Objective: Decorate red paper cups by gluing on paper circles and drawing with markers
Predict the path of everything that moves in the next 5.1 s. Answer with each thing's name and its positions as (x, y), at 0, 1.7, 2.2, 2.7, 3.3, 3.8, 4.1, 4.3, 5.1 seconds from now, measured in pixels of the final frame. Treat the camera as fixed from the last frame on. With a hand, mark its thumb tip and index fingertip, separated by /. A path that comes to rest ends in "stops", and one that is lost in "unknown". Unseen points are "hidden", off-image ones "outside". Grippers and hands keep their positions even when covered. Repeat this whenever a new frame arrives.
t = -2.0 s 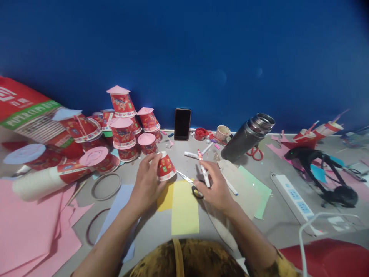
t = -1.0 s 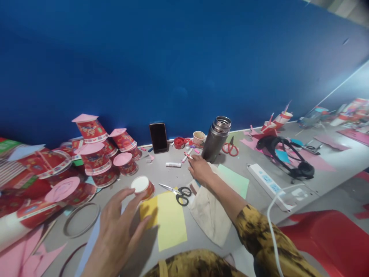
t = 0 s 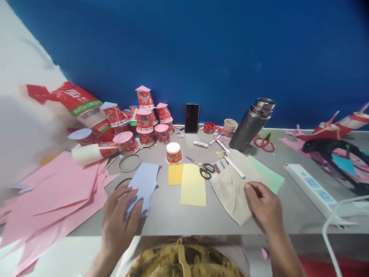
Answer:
red patterned paper cup: (174, 153) (174, 153) (174, 153) (174, 153) (175, 153) (163, 146) (164, 141) (163, 143) (183, 166)
right hand: (247, 186)/(246, 187) (207, 161)/(206, 165) (196, 168)/(198, 167) (198, 168)/(201, 168) (199, 167)/(202, 167) (200, 166)/(201, 167) (200, 167)/(201, 167) (200, 165)/(201, 168) (198, 166)/(200, 172)

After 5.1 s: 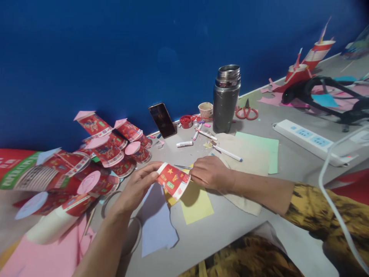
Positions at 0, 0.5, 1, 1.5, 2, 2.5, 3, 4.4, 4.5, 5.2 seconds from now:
red patterned paper cup: (174, 181) (175, 175) (160, 168) (172, 176) (169, 174) (160, 170) (166, 170) (167, 174) (168, 175) (172, 178)
white marker with blue end: (228, 153) (228, 153) (228, 153) (228, 153) (228, 153) (223, 152) (195, 161) (201, 170) (203, 173) (199, 184)
left hand: (160, 171)/(164, 165) (176, 187)/(165, 160) (161, 183)/(148, 158) (173, 187)/(161, 162) (169, 184)/(156, 164) (164, 181)/(147, 161) (167, 185)/(153, 160) (167, 189)/(155, 162) (168, 190)/(156, 162) (171, 192)/(163, 165)
right hand: (188, 175)/(194, 178) (189, 174)/(196, 178) (188, 171)/(197, 175) (185, 186)/(195, 183) (185, 187)/(195, 183) (220, 155)/(225, 150) (201, 165)/(192, 157) (192, 174)/(195, 173) (193, 178)/(195, 177) (191, 187)/(191, 189)

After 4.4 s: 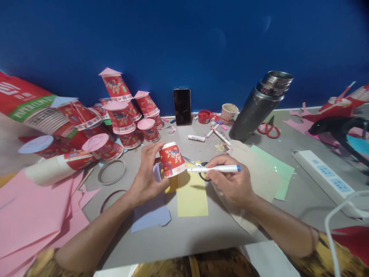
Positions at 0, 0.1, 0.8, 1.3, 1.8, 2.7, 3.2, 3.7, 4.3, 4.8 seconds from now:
red patterned paper cup: (172, 160) (173, 162) (176, 166) (177, 168) (178, 169) stops
white marker with blue end: (214, 169) (215, 173) (207, 182) (207, 181) (207, 183) (212, 180) stops
left hand: (170, 175)/(167, 144) (170, 176)/(169, 145) (173, 179)/(175, 150) (172, 179)/(177, 151) (173, 181)/(177, 152) stops
right hand: (205, 170)/(207, 170) (204, 174)/(206, 174) (200, 182)/(199, 184) (200, 180)/(199, 185) (199, 184)/(199, 187) (203, 179)/(202, 183) (204, 179)/(203, 182) (204, 178)/(203, 181) (203, 180)/(203, 184) (203, 180)/(203, 184)

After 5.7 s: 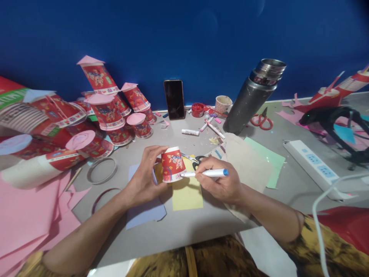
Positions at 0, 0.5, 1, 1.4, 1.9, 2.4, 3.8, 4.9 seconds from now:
left hand: (168, 176)/(170, 149) (169, 177)/(171, 150) (167, 179)/(173, 152) (167, 179)/(173, 152) (170, 178)/(172, 150) (171, 177)/(170, 149) (178, 181)/(168, 149) (175, 180)/(175, 152)
right hand: (196, 174)/(197, 177) (195, 175)/(196, 178) (192, 180)/(192, 182) (194, 178)/(194, 181) (196, 175)/(195, 178) (201, 169)/(201, 172) (194, 171)/(191, 170) (192, 180)/(190, 181)

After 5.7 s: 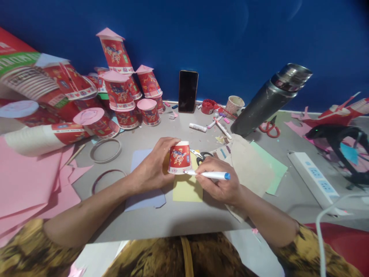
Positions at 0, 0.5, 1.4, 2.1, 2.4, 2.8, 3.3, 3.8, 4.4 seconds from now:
white marker with blue end: (208, 175) (210, 173) (212, 171) (210, 171) (211, 170) (210, 172) (211, 169) (212, 169) (218, 161)
left hand: (179, 170)/(185, 143) (180, 171)/(184, 144) (178, 169)/(183, 142) (178, 170)/(181, 143) (178, 171)/(181, 143) (178, 171)/(181, 144) (179, 168)/(180, 143) (178, 170)/(182, 142) (176, 166)/(179, 138)
right hand: (196, 175)/(195, 177) (198, 173)/(196, 175) (201, 170)/(199, 171) (200, 170)/(198, 173) (201, 170)/(199, 172) (199, 172)/(198, 174) (201, 169)/(200, 172) (201, 169)/(200, 171) (209, 161)/(205, 157)

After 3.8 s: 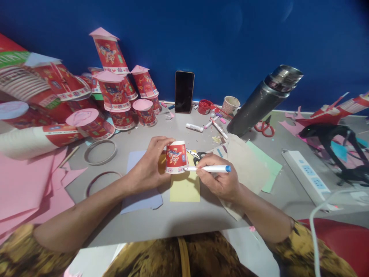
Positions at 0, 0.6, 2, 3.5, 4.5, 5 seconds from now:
white marker with blue end: (208, 168) (214, 161) (205, 175) (204, 173) (206, 171) (207, 170)
right hand: (198, 169)/(196, 171) (205, 161)/(201, 157) (193, 175)/(191, 175) (193, 172)/(192, 175) (193, 170)/(193, 172) (195, 170)/(194, 172)

